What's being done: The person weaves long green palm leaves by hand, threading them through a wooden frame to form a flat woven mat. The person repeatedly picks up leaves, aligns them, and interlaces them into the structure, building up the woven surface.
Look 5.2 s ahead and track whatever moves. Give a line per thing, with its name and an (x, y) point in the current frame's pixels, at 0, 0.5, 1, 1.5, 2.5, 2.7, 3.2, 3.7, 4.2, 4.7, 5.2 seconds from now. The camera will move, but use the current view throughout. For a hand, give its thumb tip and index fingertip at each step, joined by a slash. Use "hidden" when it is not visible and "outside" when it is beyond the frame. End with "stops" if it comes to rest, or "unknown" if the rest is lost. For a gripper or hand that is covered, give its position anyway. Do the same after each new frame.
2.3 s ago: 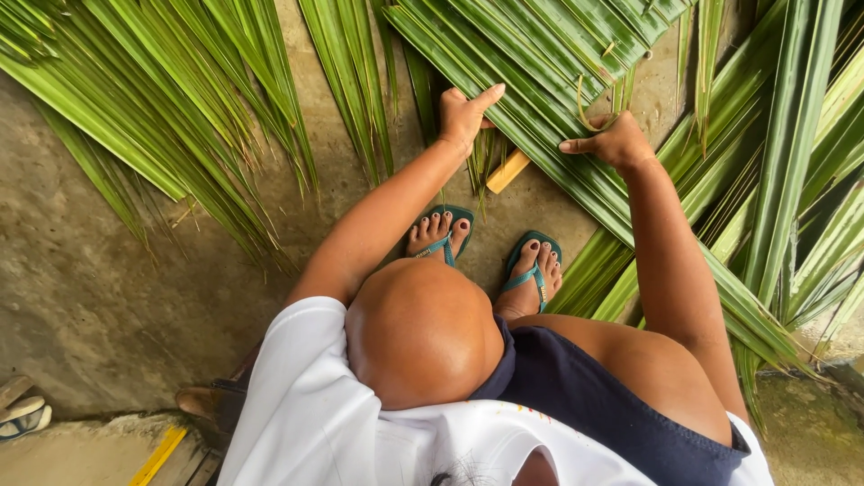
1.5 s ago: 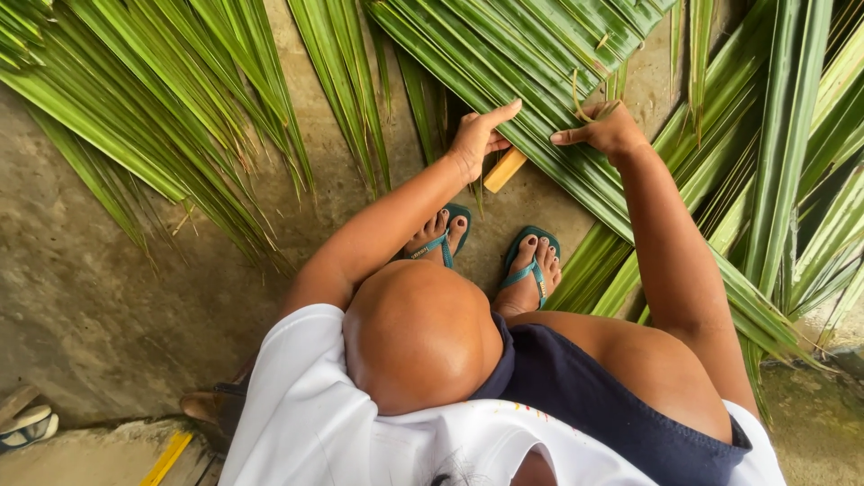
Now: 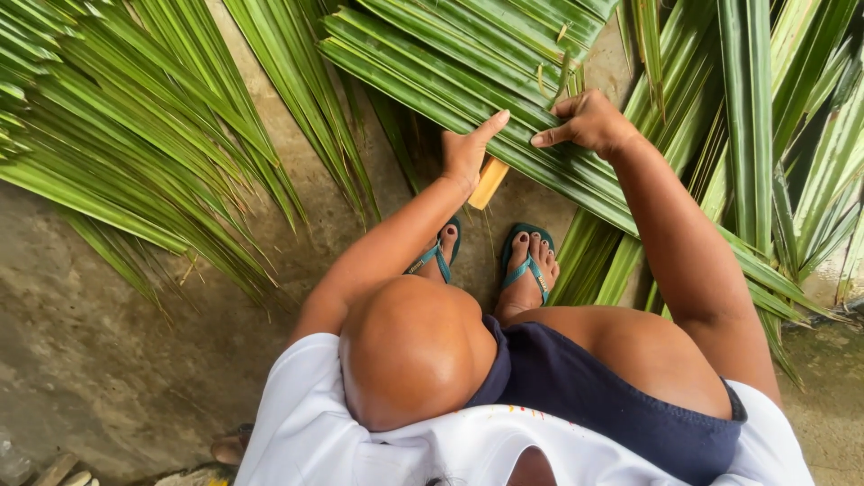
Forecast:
woven palm leaf panel on a wooden slat: (499, 40) (504, 13) (514, 16) (506, 16) (472, 30) (470, 30) (471, 28) (475, 26) (471, 21) (478, 22) (484, 20)
long green palm leaf: (540, 159) (543, 143) (543, 137) (485, 117) (389, 95) (391, 95) (395, 93) (400, 94) (398, 85) (402, 85) (405, 84)
thin green stitching strip: (563, 76) (546, 77) (546, 77) (546, 77) (546, 77) (546, 77) (546, 77) (546, 77) (551, 60) (559, 46) (560, 46)
left hand: (506, 114)/(496, 127) (506, 124)/(481, 122) (513, 118)/(487, 118) (520, 98)/(485, 116) (292, 15)/outside (395, 128)/(385, 117) (484, 107)/(461, 120) (474, 116)/(451, 128) (479, 101)/(457, 130) (479, 101)/(455, 128) (483, 112)/(465, 130)
right hand: (532, 141)/(565, 135) (550, 169)/(578, 141) (535, 148)/(562, 137) (516, 112)/(518, 116) (491, 116)/(503, 109) (492, 117)/(496, 112) (498, 109)/(502, 108) (527, 119)/(517, 122) (490, 167)/(480, 172) (490, 172)/(487, 171) (500, 160)/(504, 156)

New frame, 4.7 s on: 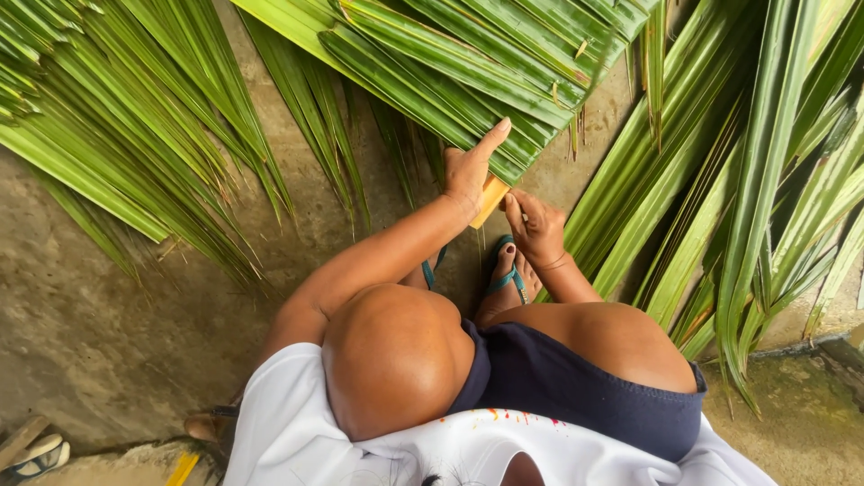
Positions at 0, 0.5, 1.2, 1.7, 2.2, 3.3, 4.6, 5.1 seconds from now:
woven palm leaf panel on a wooden slat: (513, 40) (519, 39) (533, 35) (535, 30) (519, 36) (522, 36) (508, 27) (512, 27)
long green palm leaf: (425, 97) (428, 95) (441, 90) (445, 83) (435, 87) (440, 70) stops
thin green stitching strip: (594, 74) (596, 75) (622, 69) (604, 48) (602, 29) (608, 43) (621, 22) (614, 15)
left hand: (505, 124)/(475, 146) (507, 135)/(484, 148) (531, 127)/(503, 120) (525, 130)/(500, 124) (525, 107)/(517, 110) (533, 98)/(525, 111) (519, 98)/(505, 119) (522, 87)/(517, 95)
right hand: (506, 195)/(503, 193) (519, 185)/(523, 181) (610, 98)/(592, 115) (563, 106)/(584, 118) (533, 80)/(552, 92) (547, 148)/(535, 171) (528, 84)/(585, 88) (536, 73)/(592, 86)

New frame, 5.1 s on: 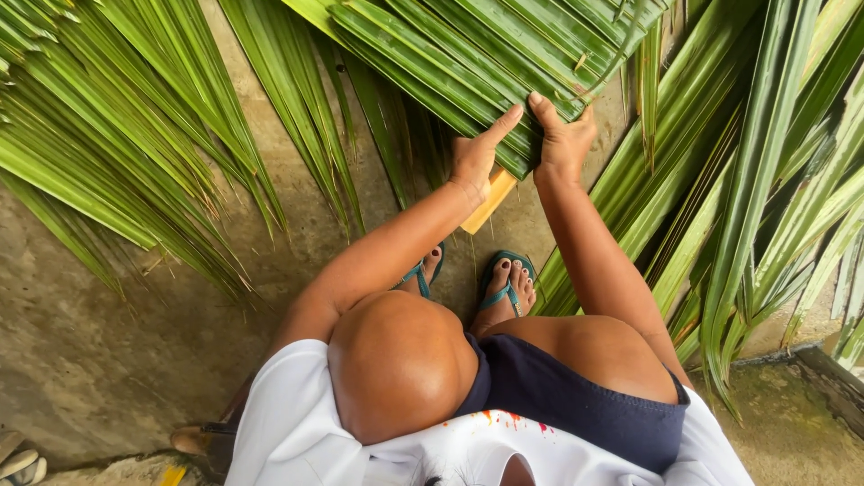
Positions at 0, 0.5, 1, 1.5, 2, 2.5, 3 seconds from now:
woven palm leaf panel on a wooden slat: (510, 46) (511, 45) (504, 41) (501, 36) (500, 36) (496, 30) (486, 33)
long green palm leaf: (432, 84) (436, 80) (430, 75) (421, 71) (420, 73) (419, 65) (413, 65)
left hand: (521, 110)/(514, 114) (517, 104)/(500, 107) (483, 103)/(481, 131) (500, 86)/(489, 93) (512, 80)/(478, 104) (518, 89)/(490, 101) (518, 86)/(490, 108)
right hand: (534, 94)/(588, 104) (532, 116)/(544, 107) (516, 110)/(539, 104) (514, 104)/(537, 102) (518, 89)/(540, 93) (533, 99)/(541, 100) (517, 87)/(529, 92)

